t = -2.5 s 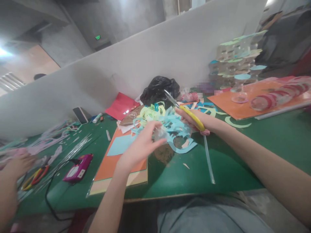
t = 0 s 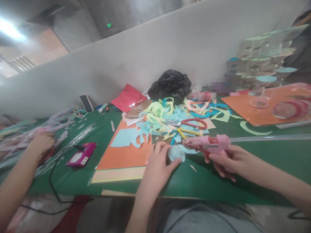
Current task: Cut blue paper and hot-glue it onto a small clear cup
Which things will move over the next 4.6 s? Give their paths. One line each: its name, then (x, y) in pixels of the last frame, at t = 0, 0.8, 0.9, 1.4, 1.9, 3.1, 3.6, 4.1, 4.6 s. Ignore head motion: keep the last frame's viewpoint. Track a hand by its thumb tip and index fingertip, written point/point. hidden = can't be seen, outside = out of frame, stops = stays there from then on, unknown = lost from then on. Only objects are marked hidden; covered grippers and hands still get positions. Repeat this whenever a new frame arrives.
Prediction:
pink hot glue gun: (213, 144) (207, 146) (207, 146) (207, 146) (207, 146) (215, 147) stops
right hand: (206, 155)/(209, 167) (200, 158)/(211, 170) (200, 157)/(211, 170) (201, 157)/(219, 173) (201, 159)/(223, 173) (206, 159)/(221, 174) (206, 159)/(226, 175) (206, 158)/(226, 175) (206, 161)/(215, 174)

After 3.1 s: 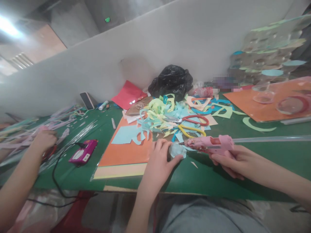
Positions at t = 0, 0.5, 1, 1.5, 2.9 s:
right hand: (208, 155)/(222, 169) (207, 155)/(227, 171) (208, 154)/(227, 171) (207, 157)/(216, 170) (204, 158)/(227, 176)

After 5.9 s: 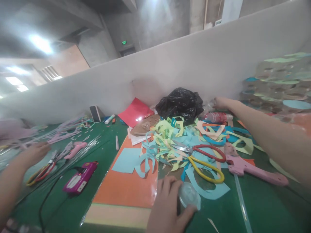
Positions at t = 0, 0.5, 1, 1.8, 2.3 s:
small clear plastic cup: hidden hidden (209, 102) (188, 179) (188, 182)

